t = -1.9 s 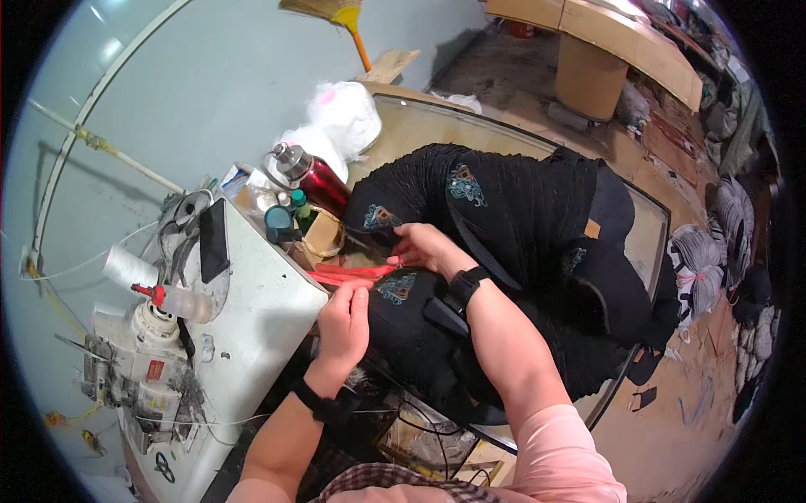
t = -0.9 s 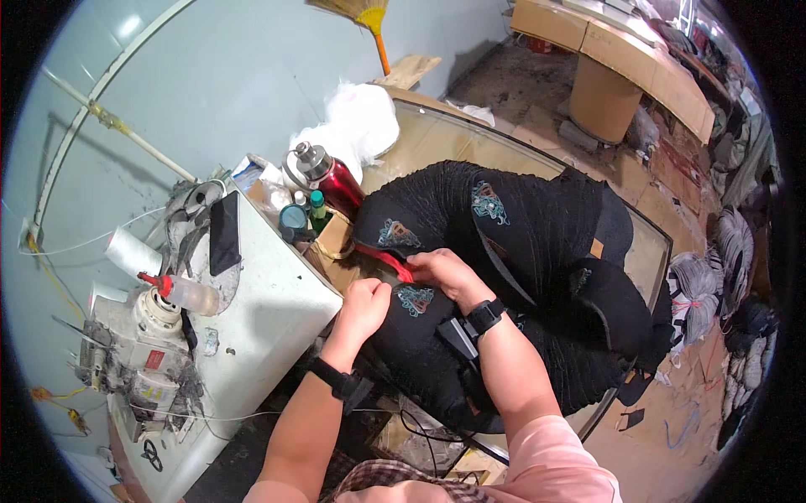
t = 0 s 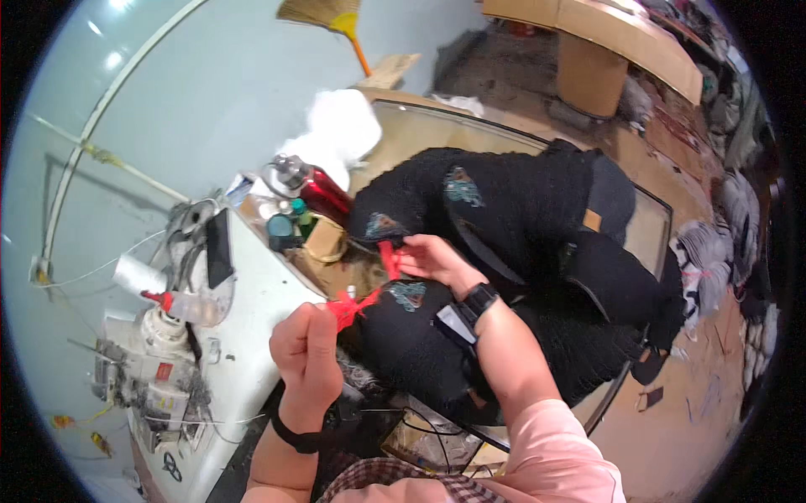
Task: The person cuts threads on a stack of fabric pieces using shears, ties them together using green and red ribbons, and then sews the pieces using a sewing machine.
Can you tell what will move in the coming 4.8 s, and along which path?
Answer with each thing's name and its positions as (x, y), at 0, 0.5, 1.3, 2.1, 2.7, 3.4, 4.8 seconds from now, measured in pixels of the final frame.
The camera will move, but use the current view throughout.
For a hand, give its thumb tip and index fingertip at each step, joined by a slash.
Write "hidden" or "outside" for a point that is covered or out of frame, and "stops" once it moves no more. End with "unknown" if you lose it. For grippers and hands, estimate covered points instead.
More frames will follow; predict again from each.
red ribbon: (363, 302) (388, 252) (419, 281) (419, 281) (419, 281) (419, 281) (557, 292)
long stack of black fabric pieces: (485, 352) (486, 345) (481, 344) (481, 317) (462, 326) (465, 339) (460, 330)
black fabric piece with white label: (613, 277) (613, 277) (613, 277) (620, 268) (577, 319) (617, 325) (589, 359)
left hand: (315, 307)/(326, 326) (397, 287)/(382, 262) (452, 396)/(419, 335) (442, 337)/(420, 271) (474, 384)/(471, 341) (479, 402)/(480, 354) (570, 381)/(577, 371)
right hand: (404, 240)/(395, 249) (402, 233)/(387, 235) (424, 216)/(414, 208) (645, 276)/(634, 278) (581, 345)/(582, 342) (618, 360)/(634, 328) (502, 359)/(512, 343)

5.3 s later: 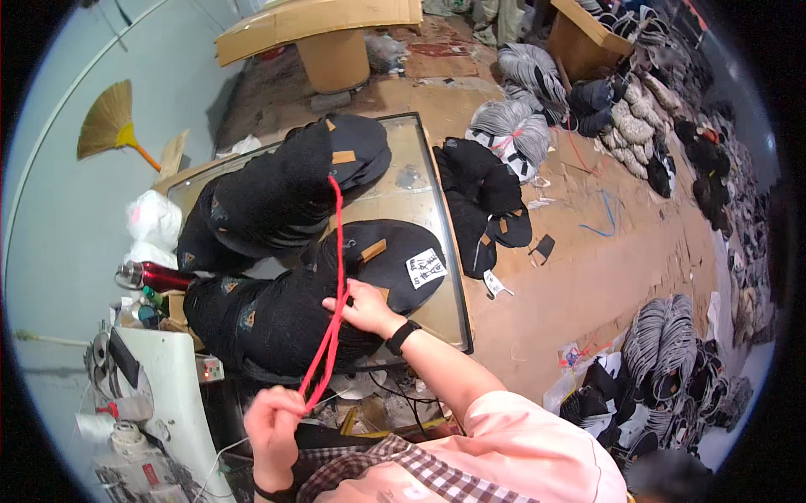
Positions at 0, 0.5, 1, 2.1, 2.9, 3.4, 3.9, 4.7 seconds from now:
red ribbon: (338, 308) (305, 381) hidden outside outside outside hidden hidden
right hand: (325, 305)/(337, 298) (335, 292)/(353, 292) (347, 277)/(366, 249) unknown

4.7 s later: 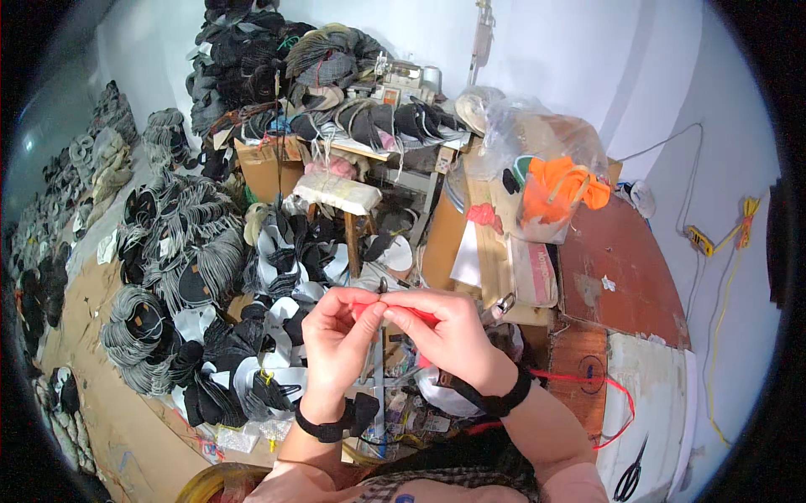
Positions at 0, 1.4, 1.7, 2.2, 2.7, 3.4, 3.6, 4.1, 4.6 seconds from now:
red ribbon: (548, 375) (517, 378) (540, 373) (540, 373) (539, 371) (536, 368) (503, 367) (486, 392) (487, 372)
left hand: (382, 307)/(375, 299) (366, 331)/(393, 328) (363, 311)/(367, 324) (363, 313)/(367, 314) (373, 326)/(371, 318) (393, 346)/(394, 356) (408, 364)/(414, 365) (338, 374)/(340, 379) (331, 371)/(336, 373)
right hand: (392, 317)/(387, 294) (372, 387)/(373, 384) (413, 341)/(414, 339) (397, 323)/(396, 305) (385, 321)/(393, 314) (380, 321)/(389, 319) (400, 367)/(386, 350) (670, 356)/(667, 341) (707, 328)/(708, 309)

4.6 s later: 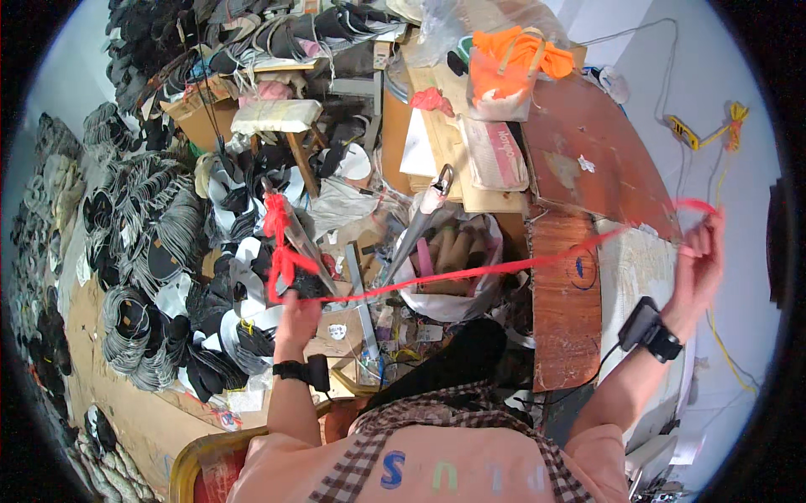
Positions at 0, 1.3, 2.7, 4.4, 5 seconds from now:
red ribbon: (453, 275) (295, 261) (396, 231) (422, 287) (422, 287)
left hand: (299, 303)/(305, 304) (428, 195)/(426, 185) (387, 167)/(379, 162) (388, 343)/(386, 336) (421, 359)/(419, 347)
right hand: (714, 224)/(713, 201) (464, 181)/(462, 169) (444, 187)/(451, 192) outside outside

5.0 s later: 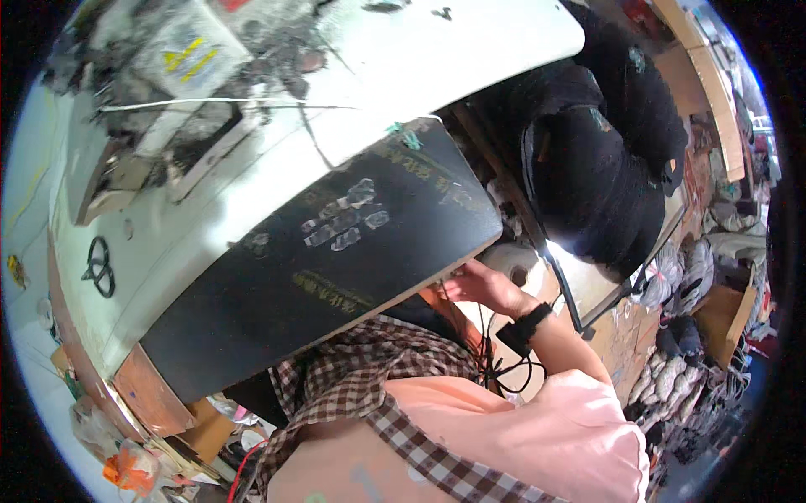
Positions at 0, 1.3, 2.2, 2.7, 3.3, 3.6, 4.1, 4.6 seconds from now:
black shears: (98, 265) (98, 265) (95, 276) (173, 303) (527, 66) (457, 12) stops
black fabric piece with white label: hidden (634, 248) (634, 248) (634, 248) (634, 248) (634, 248) (634, 248) (638, 228)
left hand: (286, 414)/(283, 412) (190, 343)/(188, 340) unknown
right hand: (463, 268)/(447, 275) (467, 326)/(474, 325) (107, 278)/(90, 263) (192, 332)/(169, 289) (521, 115)/(535, 70) (463, 16)/(485, 11) (618, 165)/(634, 157) (642, 230)/(638, 232)

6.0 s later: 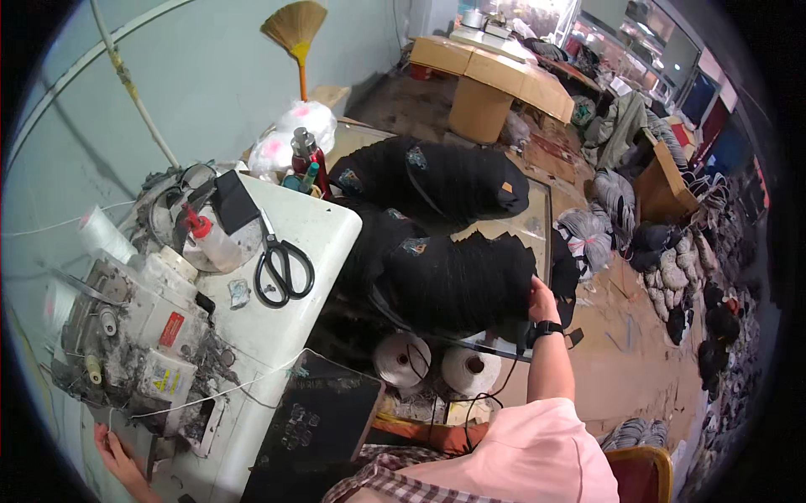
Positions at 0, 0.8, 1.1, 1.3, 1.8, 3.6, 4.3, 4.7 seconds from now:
black fabric piece with white label: (526, 287) (365, 187) (363, 193) (363, 193) (363, 193) (363, 193) hidden hidden
small stack of black fabric pieces: hidden (514, 277) (514, 277) (516, 277) (516, 273) outside outside outside
black fabric piece with tan patch: hidden hidden hidden hidden hidden (246, 484) (236, 493) (180, 465)
left hand: (106, 433)/(102, 424) (108, 432)/(105, 425) (108, 432)/(104, 424) (109, 433)/(105, 424) (198, 483)/(192, 461) outside (221, 497)/(213, 477) (178, 499)/(171, 485)
right hand: (532, 273)/(528, 281) (391, 227)/(396, 197) (512, 246)/(538, 235) (508, 256)/(513, 256) (492, 285)/(502, 268) outside (254, 484)/(214, 463) (180, 418)/(177, 410)

